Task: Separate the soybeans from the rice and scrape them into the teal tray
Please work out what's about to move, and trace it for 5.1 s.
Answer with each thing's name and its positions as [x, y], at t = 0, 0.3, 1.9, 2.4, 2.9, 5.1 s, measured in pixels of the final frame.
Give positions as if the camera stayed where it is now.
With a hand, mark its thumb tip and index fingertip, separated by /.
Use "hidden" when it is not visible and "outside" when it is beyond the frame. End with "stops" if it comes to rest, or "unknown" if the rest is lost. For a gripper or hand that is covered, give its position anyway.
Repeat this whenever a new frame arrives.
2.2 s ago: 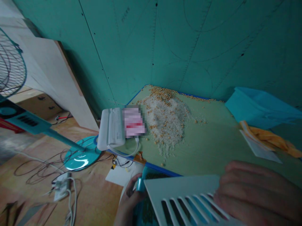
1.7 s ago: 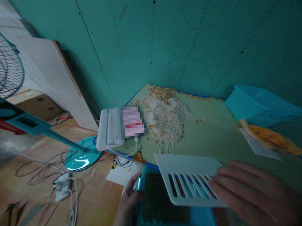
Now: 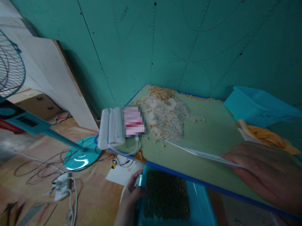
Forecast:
white slotted plastic scraper: [203, 154] [187, 187] [179, 144] [178, 143] [178, 154] [186, 149]
teal tray with beans: [174, 198] [155, 202] [170, 188] [170, 188] [170, 188] hidden
pile of mixed rice and soybeans: [166, 117] [166, 117] [164, 113] [167, 111] [167, 113] [164, 106]
right hand: [236, 170]/[221, 166] [225, 207]/[203, 198] [207, 151]/[194, 150] [205, 149]/[192, 148] [209, 161]/[193, 158] [193, 137]/[190, 140]

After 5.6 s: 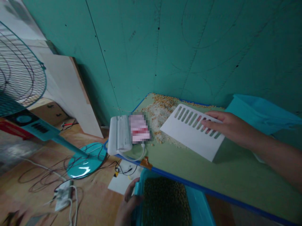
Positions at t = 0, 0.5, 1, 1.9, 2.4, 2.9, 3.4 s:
white slotted plastic scraper: [193, 131] [176, 124] [176, 127] [187, 144] [177, 139] [180, 147] [189, 148]
pile of mixed rice and soybeans: [163, 114] [165, 112] [166, 114] [169, 120] [168, 117] [169, 119] [170, 120]
right hand: [199, 122]/[196, 123] [184, 121]/[178, 120] [185, 124]/[179, 121] [204, 141]/[196, 141] [190, 138]/[181, 136] [199, 147]/[190, 147] [210, 149]/[203, 149]

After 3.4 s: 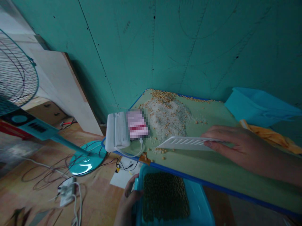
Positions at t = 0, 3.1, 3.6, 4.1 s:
white slotted plastic scraper: [186, 143] hidden hidden [229, 160]
teal tray with beans: [172, 197] [172, 204] [174, 206] [179, 212]
left hand: [139, 189]/[138, 176] [143, 186]/[142, 173] [145, 197]/[142, 179] [148, 222]/[141, 186]

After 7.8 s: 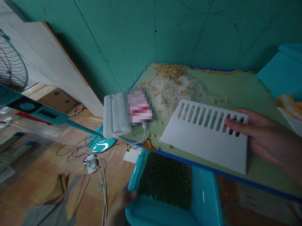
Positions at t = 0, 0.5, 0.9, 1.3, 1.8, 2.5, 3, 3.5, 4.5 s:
white slotted plastic scraper: [208, 134] [205, 138] [206, 142] [213, 135] [214, 131] [198, 131] [199, 137] [200, 139] [225, 115]
teal tray with beans: [174, 191] [173, 191] [172, 191] [171, 190] [170, 191] [169, 186] hidden hidden [177, 186]
left hand: [133, 191]/[132, 199] [133, 193]/[132, 200] [133, 190]/[135, 191] [133, 191]/[133, 188] [135, 188]/[139, 171] [139, 190]/[140, 170] unknown
right hand: [223, 121]/[224, 121] [222, 126]/[221, 123] [224, 129]/[220, 125] [232, 124]/[231, 118] [231, 120]/[231, 116] [217, 118]/[218, 118] [215, 123]/[215, 124] [218, 125]/[217, 125] [251, 105]/[252, 103]

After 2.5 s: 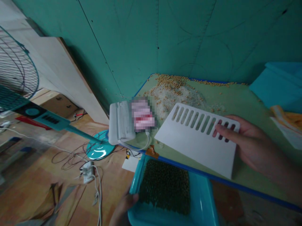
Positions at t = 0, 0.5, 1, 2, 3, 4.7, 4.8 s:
white slotted plastic scraper: [199, 137] [200, 143] [201, 145] [222, 123] [200, 129] [197, 138] [198, 138]
teal tray with beans: [172, 193] hidden hidden [180, 194] [174, 193] hidden [171, 190]
right hand: [215, 126]/[216, 126] [214, 131]/[214, 131] [217, 133]/[216, 133] [244, 115]/[245, 113] [216, 117]/[216, 118] [214, 125]/[214, 126] [214, 126]/[214, 125]

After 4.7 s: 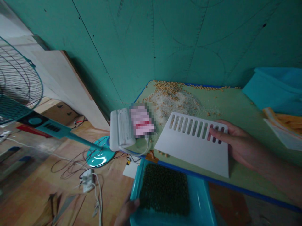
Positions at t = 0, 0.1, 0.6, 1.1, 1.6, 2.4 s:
white slotted plastic scraper: [194, 142] [195, 142] [196, 147] [198, 149] [205, 155] [211, 146]
teal tray with beans: hidden [172, 196] [171, 198] [172, 197] [167, 197] [165, 196]
right hand: [209, 130]/[210, 130] [209, 130]/[209, 129] [209, 134]/[210, 134] [212, 135]/[212, 134] [216, 152]/[220, 148] [222, 145]/[228, 143]

